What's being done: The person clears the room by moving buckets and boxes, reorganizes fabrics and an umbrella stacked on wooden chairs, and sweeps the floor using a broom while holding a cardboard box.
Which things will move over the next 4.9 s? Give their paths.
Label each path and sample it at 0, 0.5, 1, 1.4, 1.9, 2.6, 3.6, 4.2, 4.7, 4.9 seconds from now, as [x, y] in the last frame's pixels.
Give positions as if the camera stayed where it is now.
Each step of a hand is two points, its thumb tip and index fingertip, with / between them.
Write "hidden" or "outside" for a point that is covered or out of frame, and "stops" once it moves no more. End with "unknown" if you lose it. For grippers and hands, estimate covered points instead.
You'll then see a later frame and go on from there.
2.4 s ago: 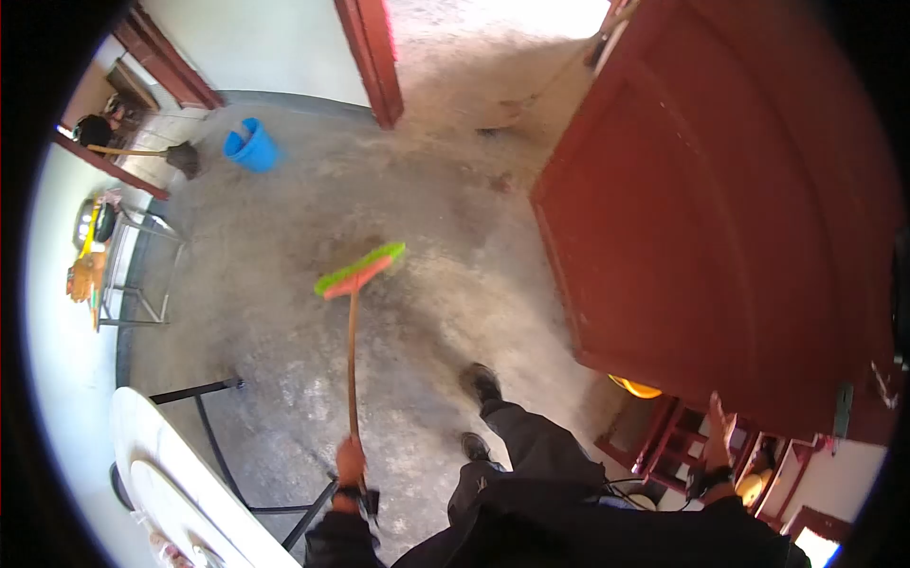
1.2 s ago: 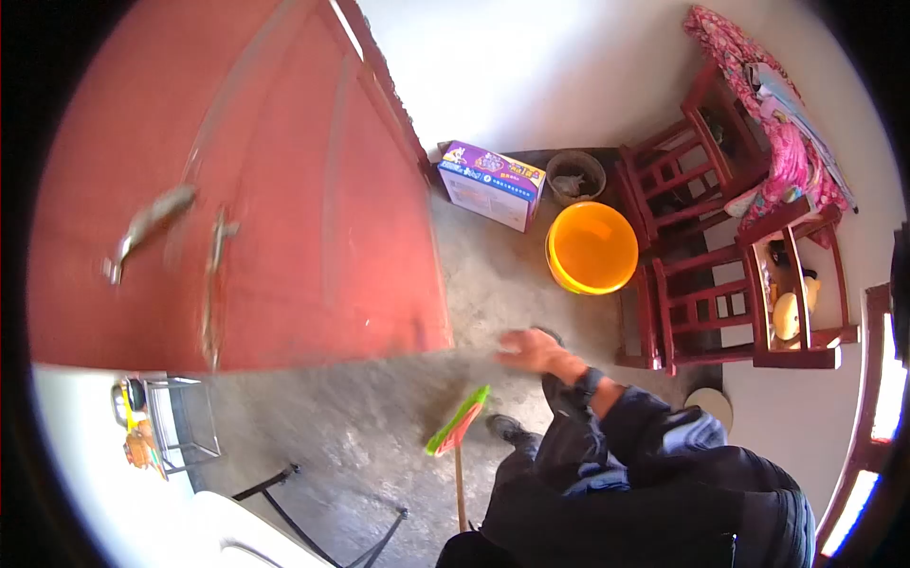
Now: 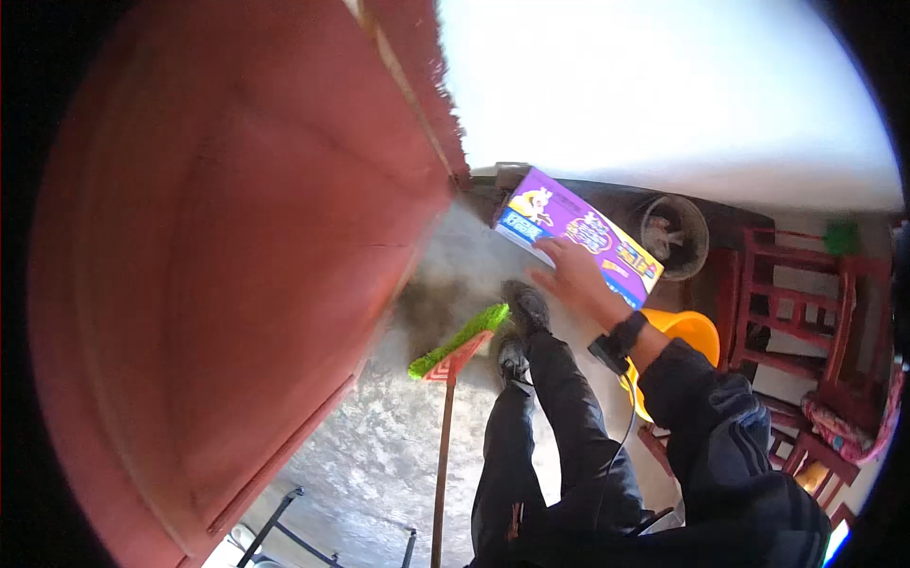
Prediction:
green-bristled broom with wooden handle: hidden hidden hidden [408, 364] [588, 283] [676, 322] [627, 373] [624, 386] [622, 400] [618, 343]
purple cardboard box: hidden hidden hidden [583, 343] [666, 471] [658, 462] [639, 467] [637, 462] [652, 467] [652, 467]

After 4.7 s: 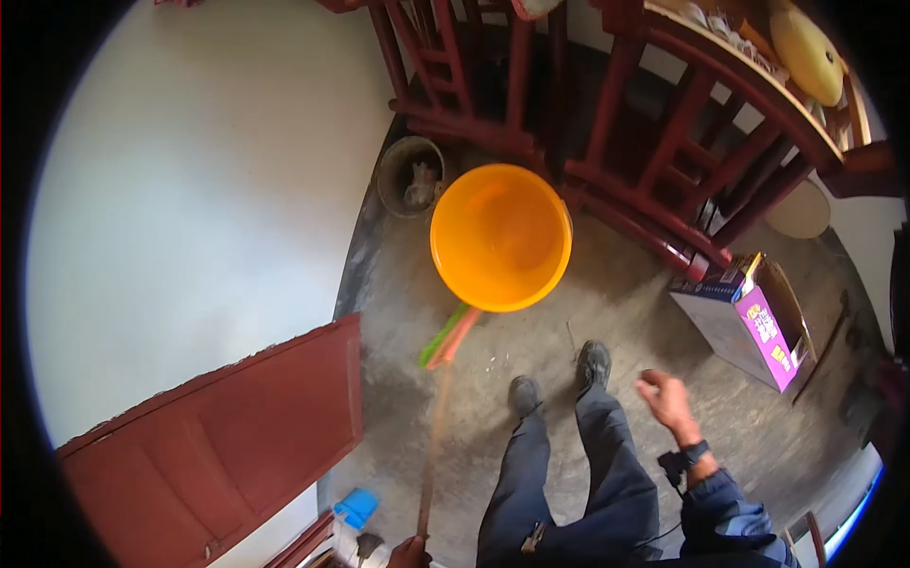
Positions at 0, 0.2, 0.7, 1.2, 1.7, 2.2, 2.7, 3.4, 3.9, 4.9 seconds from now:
green-bristled broom with wooden handle: [448, 362] [398, 336] [394, 325] [386, 286] [522, 314] [589, 362] [510, 426] [482, 490] [626, 565] [528, 226]
yellow plastic bucket: [500, 237] [500, 237] [499, 231] [604, 367] [697, 417] [712, 422] stops
left hand: [420, 537]/[429, 539] [412, 497]/[416, 500] [403, 478]/[400, 465] [403, 427]/[394, 410] [480, 487]/[467, 461] [505, 524]/[495, 500] [486, 513]/[474, 492] [527, 480]/[516, 472] [647, 531]/[648, 521] [392, 242]/[394, 245]
right hand: [642, 383]/[648, 374] [575, 330]/[586, 324] [547, 271]/[546, 269] [631, 435]/[628, 424] [694, 469]/[691, 463] [702, 469]/[699, 464] [654, 521]/[662, 493] outside outside [761, 313]/[800, 312]

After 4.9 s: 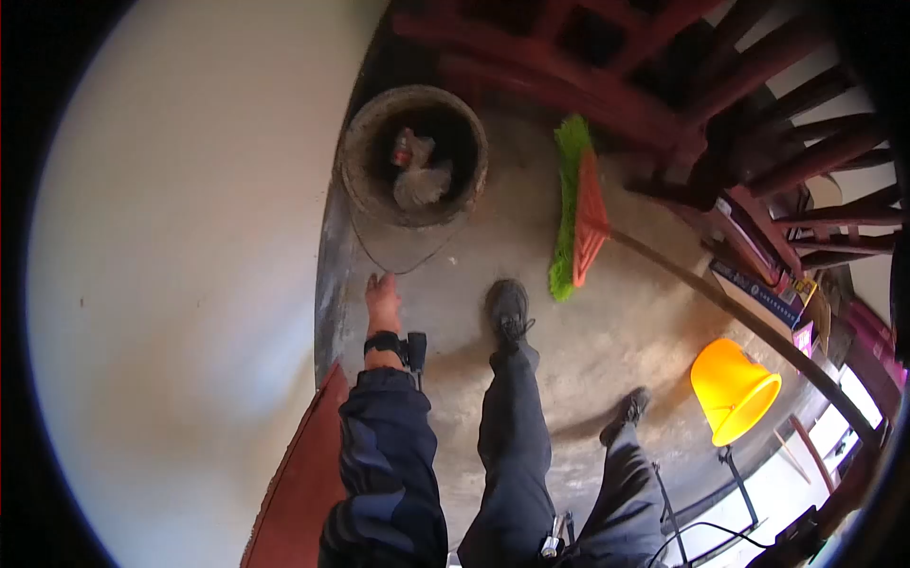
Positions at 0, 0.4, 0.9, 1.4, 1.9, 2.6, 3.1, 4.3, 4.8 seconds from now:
green-bristled broom with wooden handle: [617, 236] [661, 254] hidden outside outside outside [802, 554] [855, 447] [856, 414]
small grey bucket with wire handle: [414, 159] [412, 196] [561, 401] [720, 450] [796, 485] [817, 495] [837, 477] [872, 433] [869, 381]
left hand: [388, 273]/[385, 272] [369, 323]/[381, 319] [523, 436]/[517, 442] [717, 520]/[696, 529] [808, 539]/[802, 538] unknown

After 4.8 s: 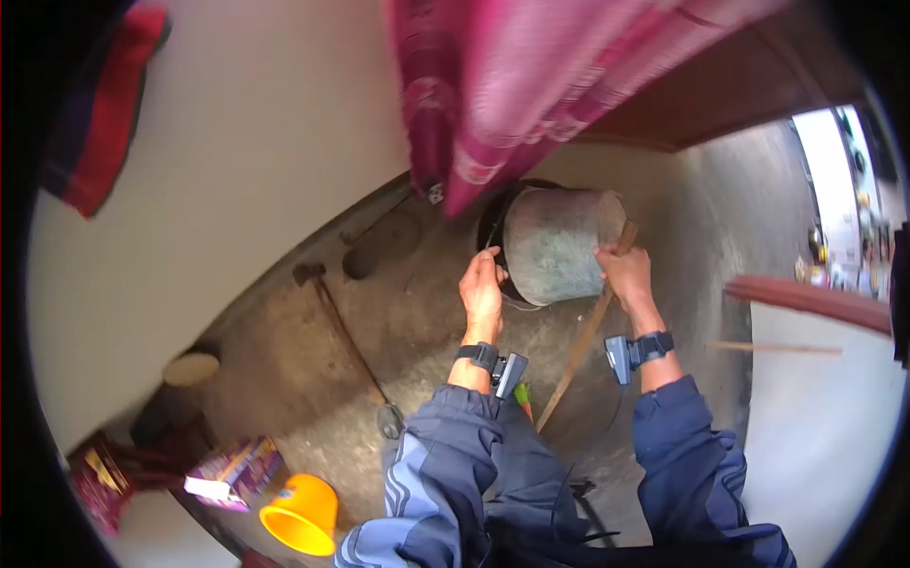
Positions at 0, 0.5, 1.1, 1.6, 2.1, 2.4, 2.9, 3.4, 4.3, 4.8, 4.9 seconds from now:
green-bristled broom with wooden handle: [550, 406] [581, 387] [595, 460] [514, 533] outside outside outside outside outside hidden hidden
small grey bucket with wire handle: [560, 246] [543, 257] [434, 544] [256, 548] outside outside outside outside outside stops
left hand: [486, 252]/[498, 249] [487, 286]/[502, 281] [507, 509]/[519, 489] [260, 567]/[265, 556] outside outside outside outside outside outside outside
right hand: [597, 248]/[602, 257] [616, 263]/[623, 270] [672, 437]/[659, 442] [540, 525]/[561, 537] outside outside outside outside outside unknown

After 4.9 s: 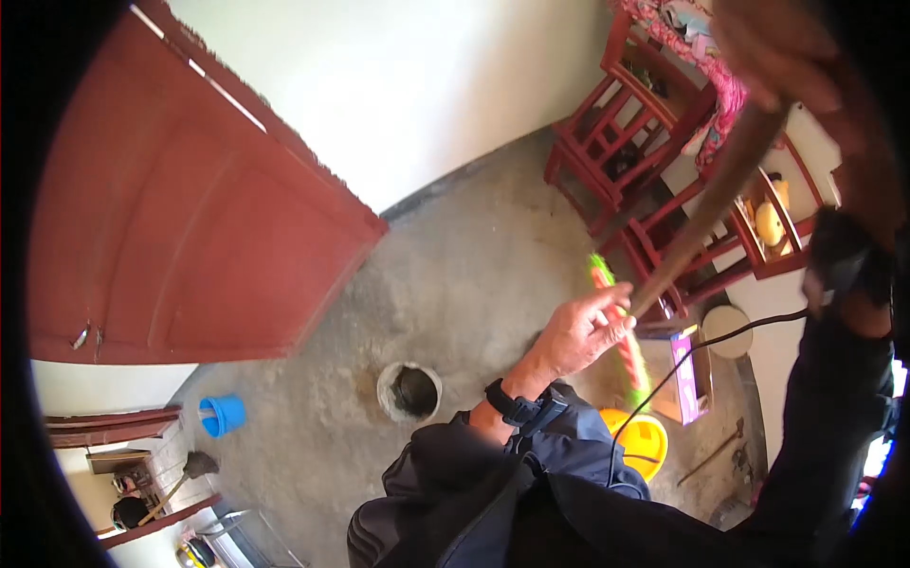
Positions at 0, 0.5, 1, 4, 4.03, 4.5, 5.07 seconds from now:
green-bristled broom with wooden handle: [640, 304] [568, 127] [525, 55] hidden hidden outside hidden
left hand: [627, 325]/[623, 294] [580, 182]/[568, 178] [518, 97]/[515, 97] unknown
right hand: [750, 139]/[757, 182] [578, 178]/[603, 176] [463, 45]/[482, 50] unknown

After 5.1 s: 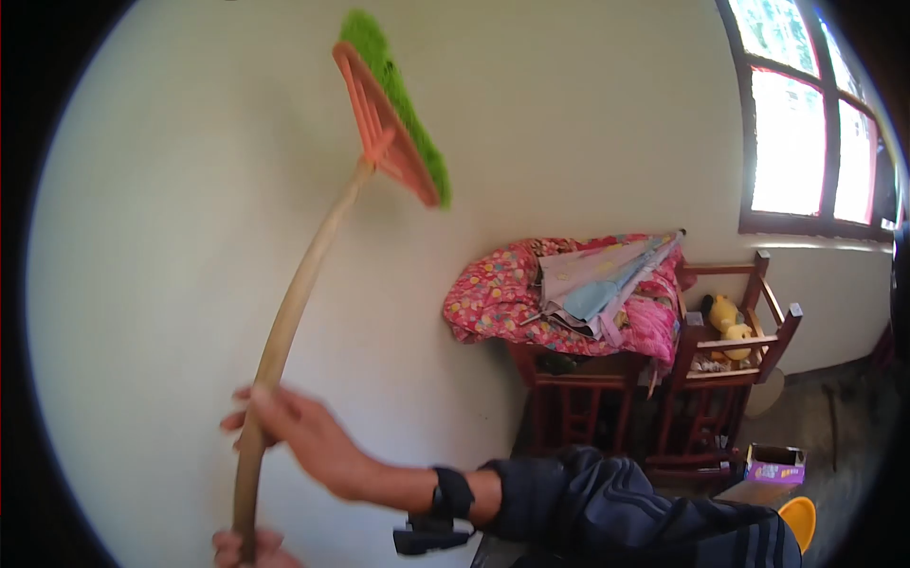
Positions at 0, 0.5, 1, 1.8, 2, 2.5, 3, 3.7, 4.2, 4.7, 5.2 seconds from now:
green-bristled broom with wooden handle: [360, 176] [466, 220] [438, 213] [448, 462] [487, 457] [506, 436] [510, 474] [546, 492] [633, 489] [595, 487] [602, 493]
left hand: [243, 561]/[232, 537] [410, 406]/[405, 386] outside/[418, 563] outside outside [472, 525]/[473, 541] outside outside [612, 532]/[615, 530] [610, 515]/[604, 514] [619, 521]/[612, 523]
right hand: [259, 383]/[235, 401] [417, 298]/[401, 310] [416, 392]/[411, 412] outside [478, 550]/[479, 556] [638, 436]/[635, 446] [646, 486]/[642, 496] [593, 538]/[590, 532] [610, 547]/[605, 519] [617, 521]/[627, 527] [657, 512]/[661, 519]

